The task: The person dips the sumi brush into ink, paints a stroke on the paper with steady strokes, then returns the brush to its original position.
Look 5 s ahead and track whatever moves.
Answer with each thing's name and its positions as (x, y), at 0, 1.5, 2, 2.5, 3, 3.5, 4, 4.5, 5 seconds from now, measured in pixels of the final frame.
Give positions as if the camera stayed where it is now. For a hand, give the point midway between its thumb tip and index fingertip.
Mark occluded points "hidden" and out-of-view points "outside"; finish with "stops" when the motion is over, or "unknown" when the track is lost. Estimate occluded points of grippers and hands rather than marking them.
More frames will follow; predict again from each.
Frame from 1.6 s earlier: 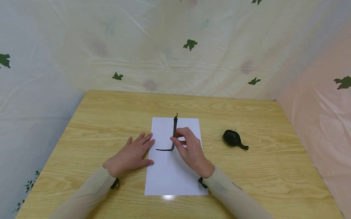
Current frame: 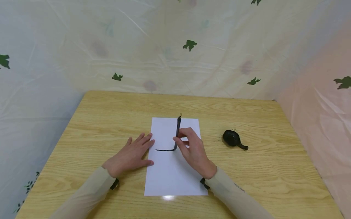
black sumi brush: (178, 133) (182, 132) (183, 132) (185, 132) (186, 132) (187, 132) (189, 131) stops
right hand: (176, 137) (180, 136) (181, 136) (183, 136) (184, 136) (186, 137) (187, 136) stops

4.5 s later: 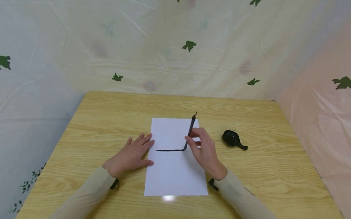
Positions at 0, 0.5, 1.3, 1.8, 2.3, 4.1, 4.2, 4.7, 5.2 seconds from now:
black sumi brush: (190, 131) (191, 131) (194, 131) (195, 131) (197, 131) (203, 131) (203, 131) (205, 131) (208, 130)
right hand: (188, 136) (189, 136) (192, 136) (194, 136) (195, 136) (200, 136) (200, 136) (202, 136) (204, 136)

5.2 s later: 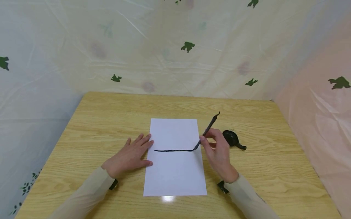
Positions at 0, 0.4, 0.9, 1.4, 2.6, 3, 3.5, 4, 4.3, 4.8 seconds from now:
black sumi brush: (207, 130) (212, 129) (216, 128) (229, 128) (267, 132) (272, 132) (269, 133) (263, 137) (257, 142) (247, 152)
right hand: (203, 136) (207, 131) (212, 131) (224, 131) (259, 133) (265, 133) (265, 133) (258, 137) (253, 141) (247, 149)

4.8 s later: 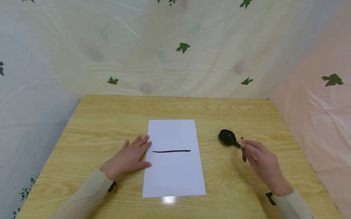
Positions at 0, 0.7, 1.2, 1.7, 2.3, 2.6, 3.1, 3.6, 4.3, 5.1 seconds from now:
black sumi brush: (243, 150) (234, 158) (232, 160) (233, 161) (234, 161) stops
right hand: (244, 147) (237, 158) (236, 161) (236, 162) (237, 162) (239, 162) (239, 163) (239, 161) (240, 156) (234, 151)

